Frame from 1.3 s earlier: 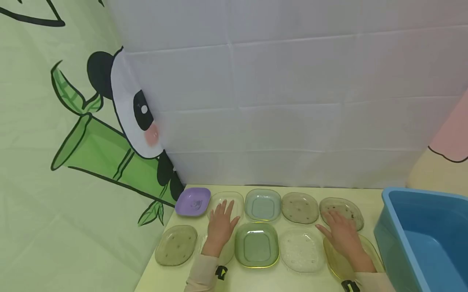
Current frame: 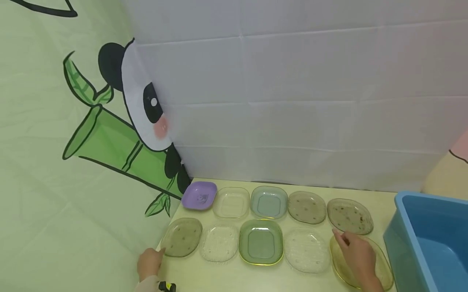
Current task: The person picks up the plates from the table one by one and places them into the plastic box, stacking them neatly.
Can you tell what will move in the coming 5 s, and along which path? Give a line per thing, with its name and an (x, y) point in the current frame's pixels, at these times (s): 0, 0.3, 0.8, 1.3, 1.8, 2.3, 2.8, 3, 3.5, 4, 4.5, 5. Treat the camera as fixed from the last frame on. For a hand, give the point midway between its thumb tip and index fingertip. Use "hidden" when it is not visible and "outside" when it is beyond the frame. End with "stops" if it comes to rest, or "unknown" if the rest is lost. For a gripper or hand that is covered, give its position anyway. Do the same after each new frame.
smoky gray translucent plate: (181, 237) (181, 237) (182, 236) (183, 230) (210, 221) (248, 226) (272, 226) (282, 231) (291, 239) (290, 244) stops
left hand: (157, 256) (159, 256) (161, 255) (162, 250) (187, 237) (223, 235) (243, 231) (252, 232) (259, 239) (259, 243) stops
right hand: (330, 238) (329, 240) (330, 240) (328, 241) (327, 240) (322, 240) (324, 240) (322, 239) (316, 242) (308, 249) (305, 253) (305, 252)

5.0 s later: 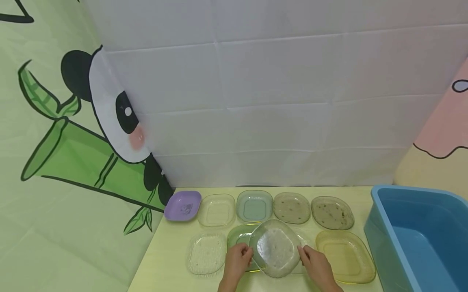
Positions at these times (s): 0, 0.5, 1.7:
smoky gray translucent plate: (275, 248) (276, 247) (293, 195)
right hand: (293, 253) (294, 251) (310, 207)

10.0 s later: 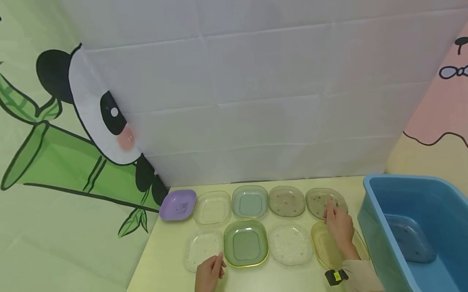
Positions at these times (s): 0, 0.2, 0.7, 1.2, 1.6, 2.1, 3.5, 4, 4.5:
left hand: (218, 259) (219, 261) (218, 262) (208, 258) (192, 255) (170, 253) (179, 266) (179, 266) (175, 265)
right hand: (319, 209) (318, 218) (318, 226) (321, 231) (318, 234) (320, 236) (315, 242) stops

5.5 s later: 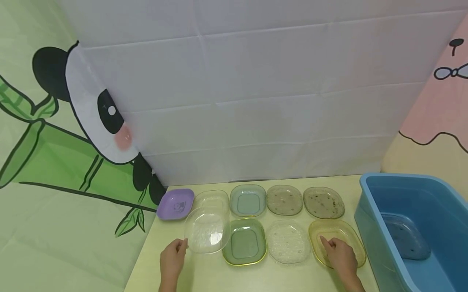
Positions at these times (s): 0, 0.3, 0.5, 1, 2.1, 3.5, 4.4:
clear ribbed plate: (207, 230) (213, 224) (217, 222) (235, 218) (271, 221) (276, 222) (278, 221)
left hand: (181, 242) (187, 237) (191, 237) (209, 234) (246, 234) (251, 237) (251, 234)
right hand: (316, 243) (317, 243) (317, 243) (317, 240) (316, 235) (292, 231) (297, 230)

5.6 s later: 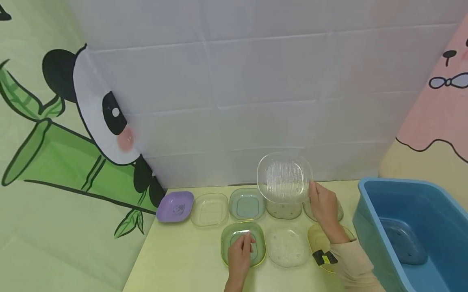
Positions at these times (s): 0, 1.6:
clear ribbed plate: (284, 178) (370, 142)
right hand: (306, 190) (397, 157)

